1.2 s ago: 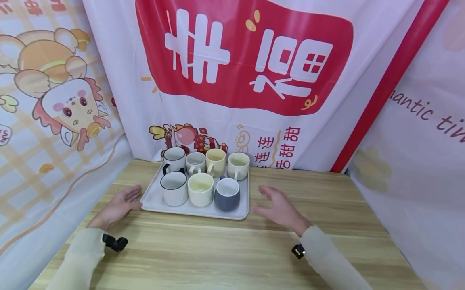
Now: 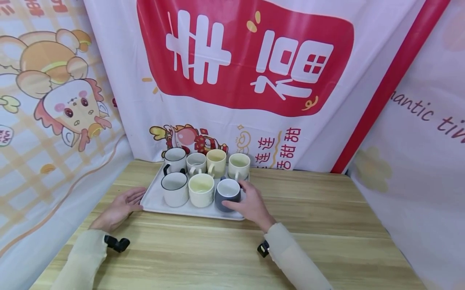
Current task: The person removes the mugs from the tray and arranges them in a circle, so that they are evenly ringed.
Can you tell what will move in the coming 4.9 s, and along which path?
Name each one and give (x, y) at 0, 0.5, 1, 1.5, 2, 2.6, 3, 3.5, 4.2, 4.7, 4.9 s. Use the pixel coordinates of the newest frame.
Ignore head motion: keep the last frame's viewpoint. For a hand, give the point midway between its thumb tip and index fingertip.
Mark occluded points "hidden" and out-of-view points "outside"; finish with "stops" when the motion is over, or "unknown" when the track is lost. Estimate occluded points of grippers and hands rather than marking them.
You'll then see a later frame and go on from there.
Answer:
dark gray mug: (228, 196) (228, 195) (229, 196) (228, 198) (239, 197) (264, 196) (266, 197) (270, 195) stops
right hand: (225, 191) (223, 190) (222, 192) (223, 193) (234, 192) (259, 190) (261, 191) (266, 189) (262, 180) (232, 182) (222, 183)

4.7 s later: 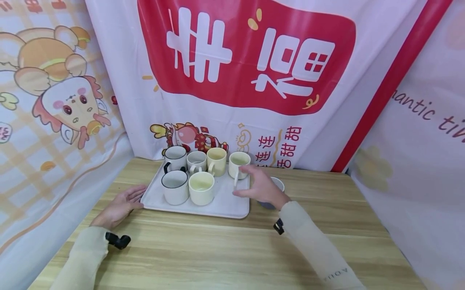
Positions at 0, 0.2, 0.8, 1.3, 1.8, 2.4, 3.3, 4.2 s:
cream mug: (202, 188) (202, 188) (202, 188) (201, 188) (202, 189) (205, 191) (232, 185) (296, 163)
right hand: (232, 180) (222, 181) (205, 183) (199, 185) (197, 184) (201, 186) (228, 181) (292, 156)

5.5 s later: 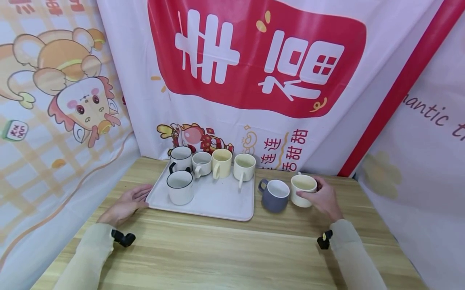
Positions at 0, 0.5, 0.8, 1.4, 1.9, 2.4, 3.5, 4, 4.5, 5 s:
right hand: (299, 185) (299, 185) (300, 186) (304, 189) (300, 187) (295, 184) (276, 170) (238, 176) (206, 183) (191, 184)

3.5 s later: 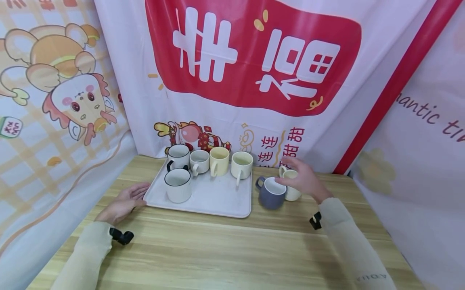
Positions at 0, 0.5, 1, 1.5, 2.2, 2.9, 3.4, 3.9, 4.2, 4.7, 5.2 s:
white mug with black rim: (178, 185) (178, 185) (178, 185) (178, 185) (178, 186) (178, 187) (179, 189) (189, 185) (202, 184) (236, 183) (287, 176)
right hand: (274, 168) (235, 174) (204, 181) (189, 182) (180, 180) (176, 180) (177, 182) (187, 179) (200, 179) (234, 178) (285, 168)

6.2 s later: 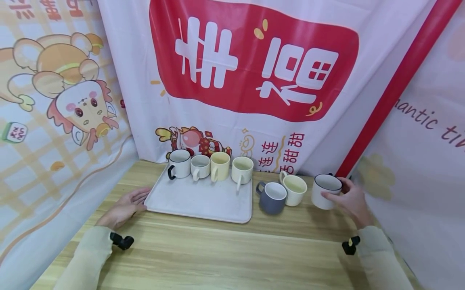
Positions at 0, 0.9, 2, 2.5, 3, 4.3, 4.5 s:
white mug with black rim: (325, 192) (319, 196) stops
right hand: (324, 186) (318, 191) (317, 187) (313, 179) (278, 173) (229, 187) (229, 184)

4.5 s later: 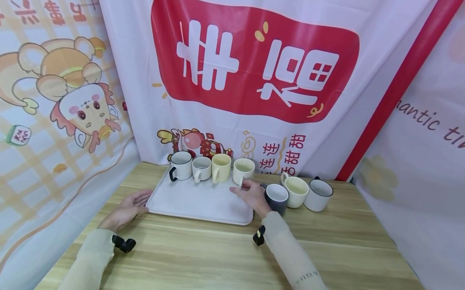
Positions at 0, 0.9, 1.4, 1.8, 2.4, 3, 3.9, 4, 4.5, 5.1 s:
cream mug with round handle: (243, 172) (244, 173) (242, 177) (236, 186) (240, 204) (282, 224) (332, 226) (333, 226) (335, 220) (334, 215)
right hand: (231, 186) (236, 183) (238, 186) (237, 193) (254, 210) (304, 232) (354, 230) (354, 229) (355, 221) (354, 220)

